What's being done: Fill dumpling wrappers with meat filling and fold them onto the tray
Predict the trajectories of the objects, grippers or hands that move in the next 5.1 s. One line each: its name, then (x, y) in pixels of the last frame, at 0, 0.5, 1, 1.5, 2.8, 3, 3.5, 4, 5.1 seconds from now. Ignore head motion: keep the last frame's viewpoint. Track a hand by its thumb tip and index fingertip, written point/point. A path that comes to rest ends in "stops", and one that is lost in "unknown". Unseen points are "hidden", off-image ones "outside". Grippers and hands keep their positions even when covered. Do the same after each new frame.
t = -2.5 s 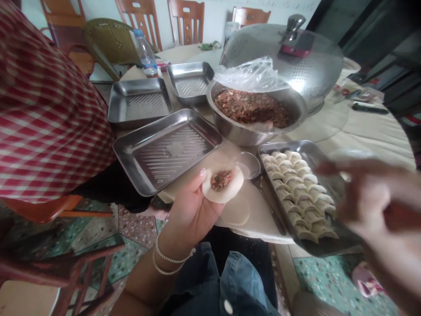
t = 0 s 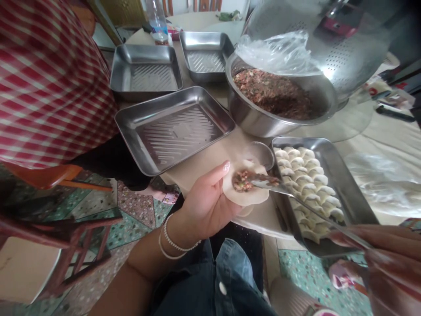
round dumpling wrapper with meat filling: (245, 183) (244, 191) (224, 186) (224, 180) (245, 189) (235, 186) (238, 190) (246, 194) (253, 209)
long metal spoon: (316, 101) (305, 105) (318, 108) stops
left hand: (231, 165)/(259, 162) (229, 171)/(258, 172) (209, 170)/(228, 168) (208, 165)/(228, 162) (225, 167)/(260, 165) (216, 166)/(247, 164) (220, 167)/(253, 170) (222, 170)/(261, 175) (235, 179)/(268, 186)

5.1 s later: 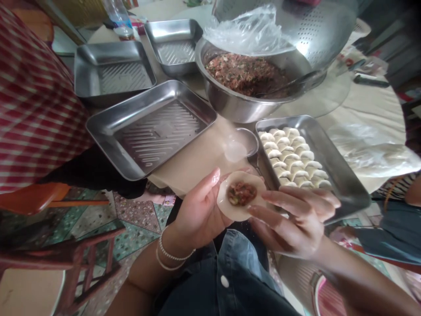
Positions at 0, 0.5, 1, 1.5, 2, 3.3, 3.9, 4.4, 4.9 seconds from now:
round dumpling wrapper with meat filling: (241, 195) (246, 201) (247, 205) (246, 184) (242, 189) (237, 199) (243, 188) (247, 188) (244, 183)
left hand: (219, 168)/(253, 170) (228, 183)/(265, 180) (233, 194)/(266, 171) (221, 183)/(256, 166) (221, 179)/(247, 161) (251, 211)/(260, 180) (230, 184)/(239, 178) (237, 189)/(243, 187) (232, 177)/(244, 172)
right hand: (252, 212)/(252, 212) (254, 209)/(253, 207) (248, 210)/(249, 205) (253, 190)/(256, 186) (252, 194)/(253, 186) (242, 202)/(237, 197) (236, 232)/(251, 173) (223, 239)/(250, 172) (221, 237)/(246, 174)

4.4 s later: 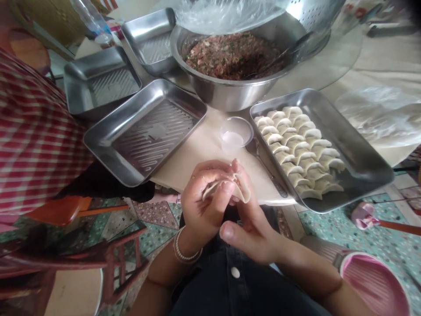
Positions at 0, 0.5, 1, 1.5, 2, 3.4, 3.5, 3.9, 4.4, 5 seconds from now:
round dumpling wrapper with meat filling: (229, 185) (227, 179) (236, 188) (236, 189) (229, 195) (374, 164) (365, 173) (357, 169) (352, 172) (352, 172)
left hand: (229, 184)/(234, 182) (222, 172)/(234, 165) (231, 180)/(239, 188) (217, 197)/(226, 158) (222, 171)/(242, 163) (205, 168)/(230, 159) (187, 164)/(212, 155) (186, 161)/(204, 154) (222, 174)/(223, 163) (222, 177)/(224, 169)
right hand: (219, 236)/(239, 165) (218, 234)/(237, 167) (212, 242)/(250, 172) (247, 190)/(246, 175) (239, 199)/(246, 189) (361, 172)/(356, 164) (364, 171)/(357, 170) (347, 163)/(335, 163) unknown

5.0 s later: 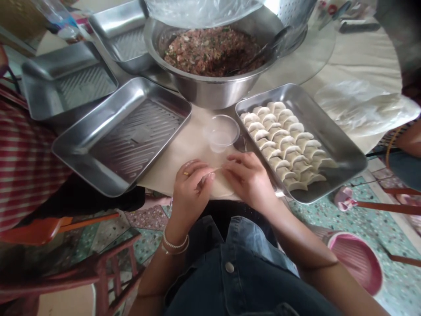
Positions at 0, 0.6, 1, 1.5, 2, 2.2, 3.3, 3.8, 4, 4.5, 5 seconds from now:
long metal spoon: (266, 47) (266, 47) (250, 49) (250, 36) (248, 34) (260, 27) hidden hidden hidden (253, 64) (252, 61)
round dumpling wrapper: (218, 171) (208, 167) (190, 170) (205, 170) (210, 174) (208, 175) (222, 167) (219, 170) (218, 170) (224, 183) (197, 177)
left hand: (212, 177)/(214, 169) (206, 171)/(210, 154) (175, 169)/(190, 161) (187, 166)/(201, 160) (191, 171)/(203, 165) (189, 171)/(204, 164) (196, 157)/(222, 144) (198, 159)/(221, 151) (198, 160)/(219, 152) (202, 171)/(222, 155) (179, 171)/(191, 157)
right hand: (227, 172)/(222, 166) (279, 106)/(298, 53) (251, 38)/(255, 48) outside/(263, 24) outside/(259, 25) outside/(264, 13) unknown

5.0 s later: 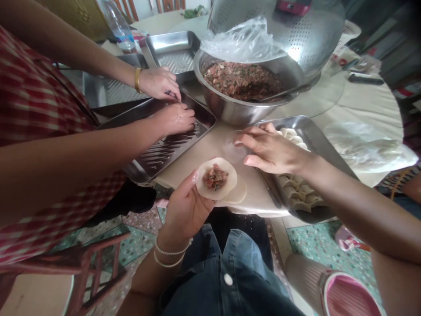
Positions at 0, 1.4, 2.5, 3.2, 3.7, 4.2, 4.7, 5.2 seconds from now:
round dumpling wrapper: (216, 178) (215, 178) (223, 181) (236, 189) (237, 190) (237, 198) (240, 201) (243, 205)
left hand: (199, 170)/(214, 160) (199, 170)/(215, 160) (198, 169)/(224, 159) (206, 172)/(241, 168) (210, 173)/(245, 171) (211, 177)/(246, 183) (217, 180)/(252, 183) (233, 194)/(257, 186)
right hand: (244, 164)/(234, 146) (239, 172)/(231, 149) (244, 208)/(228, 162) (255, 267)/(244, 230) (258, 253)/(251, 234) (266, 233)/(262, 234) (249, 219)/(244, 227) (249, 209)/(248, 205)

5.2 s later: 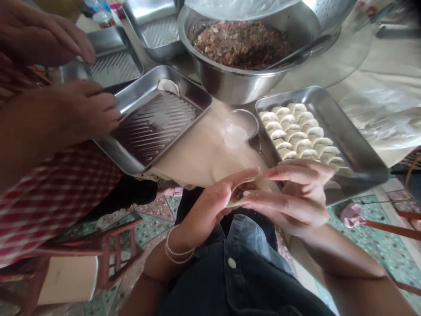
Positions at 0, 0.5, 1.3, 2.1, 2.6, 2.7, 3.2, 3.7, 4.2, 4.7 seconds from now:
round dumpling wrapper: (242, 193) (233, 190) (240, 177) (256, 175) (260, 184) (263, 190) (259, 195) (264, 204) (255, 195) (255, 189)
left hand: (230, 182)/(258, 172) (215, 169)/(243, 151) (217, 177)/(230, 148) (267, 201)/(264, 157) (270, 204)/(271, 164) (268, 205)/(274, 169) (263, 196)/(270, 186) (259, 205)/(264, 199) (248, 192)/(265, 185) (259, 192)/(258, 172)
right hand: (250, 197)/(247, 194) (245, 194)/(241, 194) (244, 181)/(242, 173) (250, 178)/(252, 166) (260, 185)/(257, 181) (257, 196)/(254, 186) (271, 243)/(289, 156) (236, 261)/(265, 178) (240, 259)/(278, 177) (253, 218)/(273, 172)

